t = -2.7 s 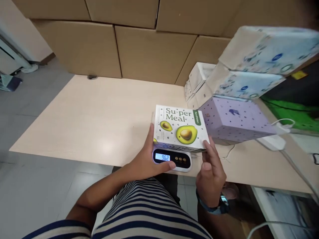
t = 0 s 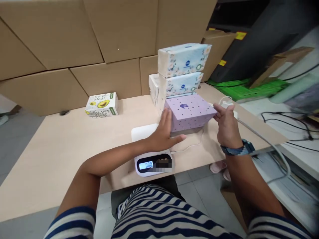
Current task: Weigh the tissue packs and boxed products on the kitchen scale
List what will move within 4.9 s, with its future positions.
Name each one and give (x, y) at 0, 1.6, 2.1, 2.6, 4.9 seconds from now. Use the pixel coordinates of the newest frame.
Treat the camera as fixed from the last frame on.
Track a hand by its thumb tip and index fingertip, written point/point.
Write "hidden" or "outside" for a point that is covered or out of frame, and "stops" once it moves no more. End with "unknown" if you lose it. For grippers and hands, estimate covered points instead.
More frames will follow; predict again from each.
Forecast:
purple dotted box: (190, 112) (157, 126) (157, 126) (157, 126) (93, 98)
right hand: (235, 102)/(211, 101) (193, 140)/(190, 125) unknown

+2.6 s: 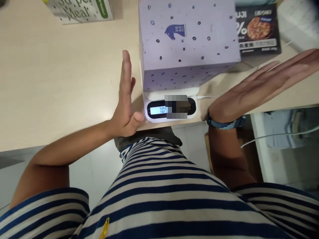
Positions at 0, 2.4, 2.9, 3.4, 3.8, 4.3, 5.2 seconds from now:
purple dotted box: (188, 40) outside outside stops
dark BUJI oat crisp box: (257, 30) (257, 30) (257, 30) (257, 30) (253, 21) hidden (179, 54)
left hand: (139, 127)/(125, 57) outside outside outside outside unknown

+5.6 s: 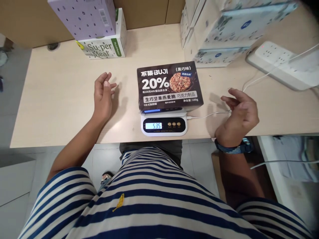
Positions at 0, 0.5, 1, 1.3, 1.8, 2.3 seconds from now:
dark BUJI oat crisp box: (169, 86) (169, 86) (169, 86) (169, 86) (169, 86) (161, 90)
left hand: (106, 81)/(108, 74) (132, 106)/(136, 86) (130, 104)/(134, 85) (129, 103)/(131, 85) (129, 101)/(131, 86) (139, 126)/(127, 84)
right hand: (245, 104)/(233, 91) (216, 106)/(205, 93) (220, 106)/(220, 86) (229, 106)/(239, 84) (234, 105)/(251, 82) (198, 114)/(200, 86)

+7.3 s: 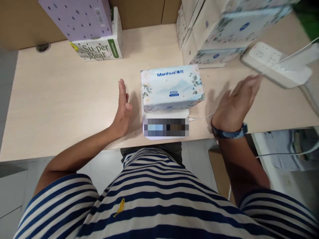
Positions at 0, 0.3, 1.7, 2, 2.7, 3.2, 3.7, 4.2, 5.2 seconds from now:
Manhua floral tissue pack: (172, 88) (163, 94) (90, 62) stops
Manhua floral tissue pack: (252, 5) (252, 5) (252, 5) (252, 5) (167, 86) (170, 89) (169, 90) (169, 88) (165, 88)
left hand: (126, 111)/(121, 80) (143, 137)/(130, 88) unknown
right hand: (247, 90)/(252, 72) (218, 109)/(198, 82) outside outside (207, 58)/(184, 65) (209, 62)/(179, 74) (198, 73)/(184, 83) (198, 73)/(186, 83) (195, 70)/(180, 80)

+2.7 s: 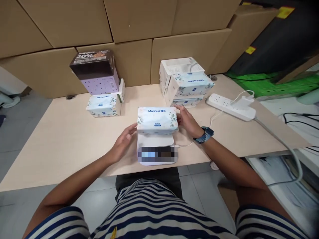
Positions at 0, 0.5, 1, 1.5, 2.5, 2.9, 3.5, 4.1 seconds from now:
left hand: (131, 134)/(138, 122) (134, 140)/(137, 123) (134, 138)/(137, 120) (137, 137)/(137, 119) (136, 136)/(134, 119) (134, 133)/(134, 119) (132, 131)/(133, 118) (130, 135)/(129, 116)
right hand: (179, 103)/(169, 106) (181, 106)/(166, 112) (175, 112)/(170, 117) (175, 112)/(172, 117) (173, 111)/(167, 115) (187, 107)/(169, 105) (189, 109)/(172, 104) (195, 119)/(179, 108)

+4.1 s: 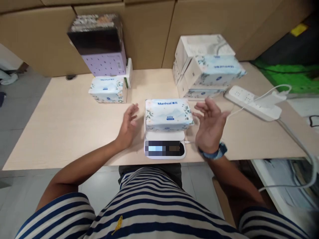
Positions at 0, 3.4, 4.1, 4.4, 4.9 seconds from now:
Manhua floral tissue pack: (217, 71) (172, 112) (169, 112) stops
left hand: (137, 125)/(136, 103) (133, 114)/(149, 113) (127, 110)/(142, 114) stops
right hand: (215, 113)/(195, 98) (196, 108)/(183, 98) (187, 110)/(188, 95) (188, 116)/(181, 104) (201, 98)/(179, 103)

